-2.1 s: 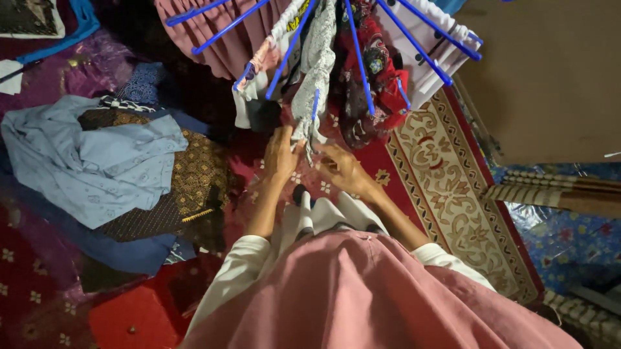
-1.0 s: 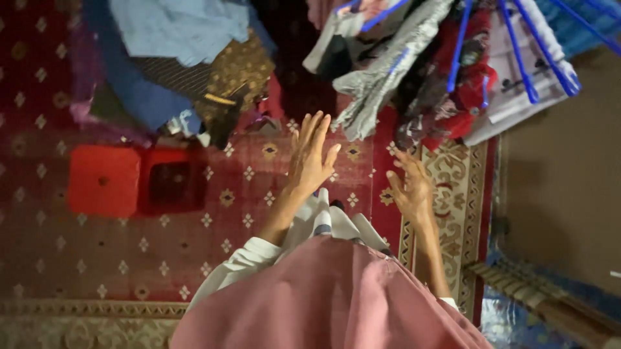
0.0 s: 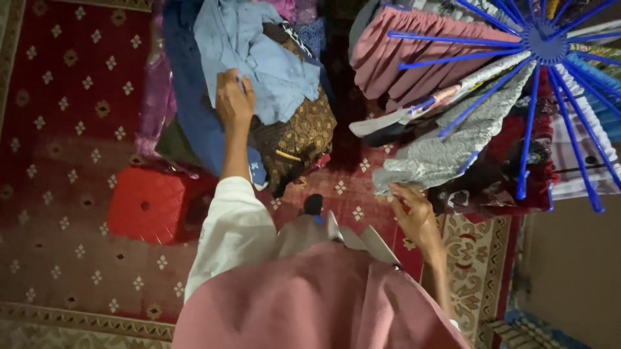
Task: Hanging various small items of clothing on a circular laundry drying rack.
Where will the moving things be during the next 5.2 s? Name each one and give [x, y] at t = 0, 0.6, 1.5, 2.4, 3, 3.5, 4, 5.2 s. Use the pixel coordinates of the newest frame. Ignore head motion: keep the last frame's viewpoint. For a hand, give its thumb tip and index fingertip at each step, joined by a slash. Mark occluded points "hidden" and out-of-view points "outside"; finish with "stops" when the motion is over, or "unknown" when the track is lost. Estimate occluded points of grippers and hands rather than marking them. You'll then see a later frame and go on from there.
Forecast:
light blue shirt with bear print: [257, 58] [258, 67] [314, 116] [497, 259] [490, 284] [503, 276] [502, 277] [380, 181]
left hand: [244, 77]/[236, 71] [209, 63]/[209, 62] [319, 99]/[319, 81] [494, 259]/[491, 250] [431, 212]/[426, 220] [423, 186]/[425, 191] [444, 201]/[456, 203] [337, 134]/[341, 131]
right hand: [391, 200]/[392, 184] [375, 194]/[375, 179] [387, 206]/[384, 193] [494, 273]/[506, 257] [517, 317]/[540, 300] outside [566, 320]/[620, 297] [498, 224]/[491, 221]

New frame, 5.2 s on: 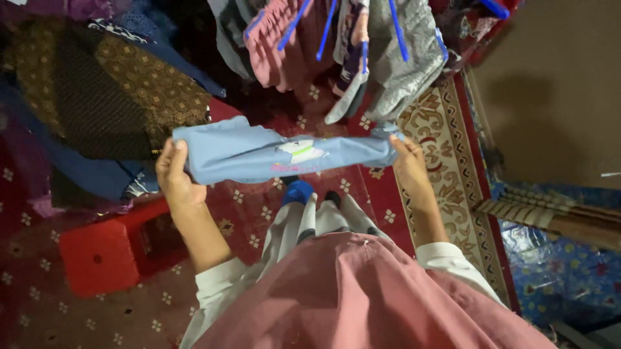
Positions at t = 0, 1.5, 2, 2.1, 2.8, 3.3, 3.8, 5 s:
light blue shirt with bear print: [286, 152] [269, 147] [269, 160] [269, 158] [304, 120] [318, 80] [298, 80] [303, 49]
left hand: [181, 143]/[186, 138] [159, 147]/[159, 135] [153, 206]/[154, 203] [157, 205]/[158, 200] [216, 199]/[223, 193] [288, 165]/[292, 153] [267, 157]/[269, 146] [280, 112]/[282, 99]
right hand: [394, 138]/[387, 138] [364, 115]/[363, 116] [371, 88]/[372, 89] [368, 81]/[370, 79] [373, 12]/[376, 11] outside [345, 6]/[340, 6] [319, 33]/[316, 24]

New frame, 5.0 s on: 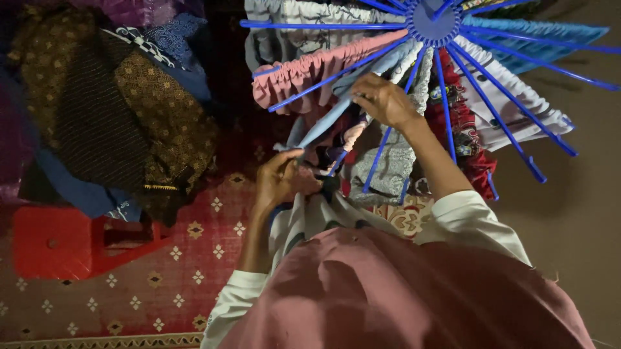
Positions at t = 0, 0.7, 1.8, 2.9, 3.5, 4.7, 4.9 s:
light blue shirt with bear print: [335, 111] [352, 88] [344, 106] [338, 117] stops
left hand: [294, 164]/[300, 152] [297, 160]/[300, 142] [308, 163]/[307, 143] [304, 179]/[313, 170] [304, 178]/[314, 169] [303, 169]/[310, 159] [304, 173]/[310, 164]
right hand: [355, 101]/[354, 91] [388, 63]/[396, 51] [321, 149]/[325, 143] [327, 130]/[335, 137] [342, 117]/[351, 117] [363, 102]/[365, 93] [367, 99]/[364, 91]

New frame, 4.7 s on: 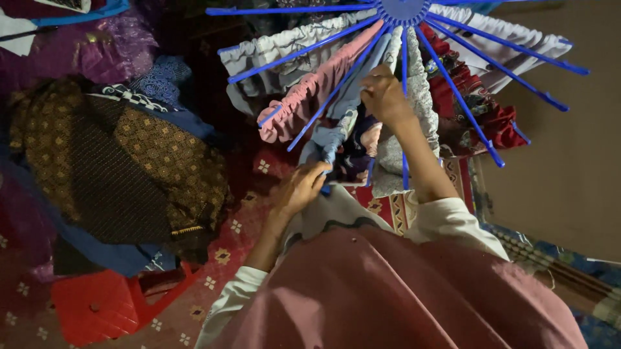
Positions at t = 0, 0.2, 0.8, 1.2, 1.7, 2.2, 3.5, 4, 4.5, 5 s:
right hand: [364, 92]/[364, 82] [367, 88]/[362, 82] [364, 92]/[363, 86] [355, 101]/[355, 96] [353, 106]/[350, 100] [350, 123]/[345, 114] [363, 113]/[351, 109] [374, 90]/[365, 72] [354, 118]/[351, 110] [342, 130]/[340, 122]

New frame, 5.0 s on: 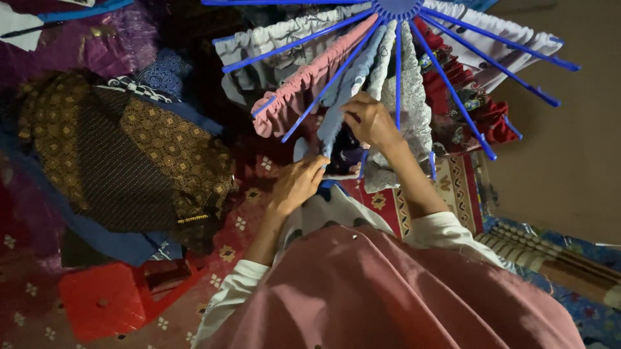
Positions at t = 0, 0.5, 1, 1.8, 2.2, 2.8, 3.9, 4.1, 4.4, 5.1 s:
light blue shirt with bear print: [340, 102] [340, 102] [341, 104] [344, 103] [344, 101] [341, 103] [339, 105] [340, 107] [344, 108] [354, 106]
left hand: [323, 171]/[326, 161] [323, 172]/[326, 164] [324, 175]/[324, 167] [324, 173]/[327, 165] [326, 172]/[330, 163] [324, 171]/[328, 161] [324, 170]/[321, 162] [325, 174]/[322, 165] [325, 174]/[324, 163] [308, 167]/[308, 155]
right hand: [345, 119]/[342, 111] [363, 101]/[366, 93] [368, 86]/[364, 67] [377, 89]/[370, 68] [372, 100]/[359, 92] [355, 110]/[349, 101] [356, 98]/[352, 88] [363, 98]/[360, 95] [370, 86]/[366, 72] [347, 151]/[347, 132]

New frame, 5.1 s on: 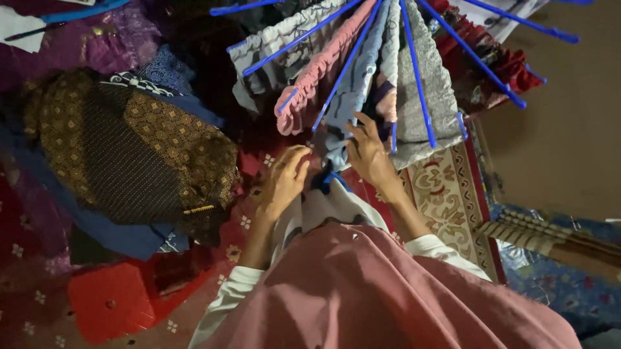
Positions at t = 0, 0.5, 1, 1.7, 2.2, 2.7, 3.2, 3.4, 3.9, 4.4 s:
brown batik patterned garment: [131, 148] [131, 148] [131, 148] [131, 148] [131, 148] [168, 169] [176, 177] [174, 192] [171, 201] [201, 174]
left hand: [308, 161]/[307, 149] [301, 171]/[298, 156] [293, 173]/[274, 146] [295, 200]/[270, 179] [247, 212]/[227, 201] [191, 216]/[172, 221] [166, 221]/[166, 226] [184, 237]/[182, 244] [280, 263]/[283, 257] [138, 139]/[128, 141]
right hand: [346, 144]/[345, 124] [360, 139]/[366, 119] [363, 156]/[372, 129] [359, 178]/[361, 155] [340, 186]/[336, 169] [319, 198]/[312, 183] [308, 208]/[298, 195] [296, 219]/[290, 201] [259, 234]/[244, 207] [269, 230]/[256, 209]

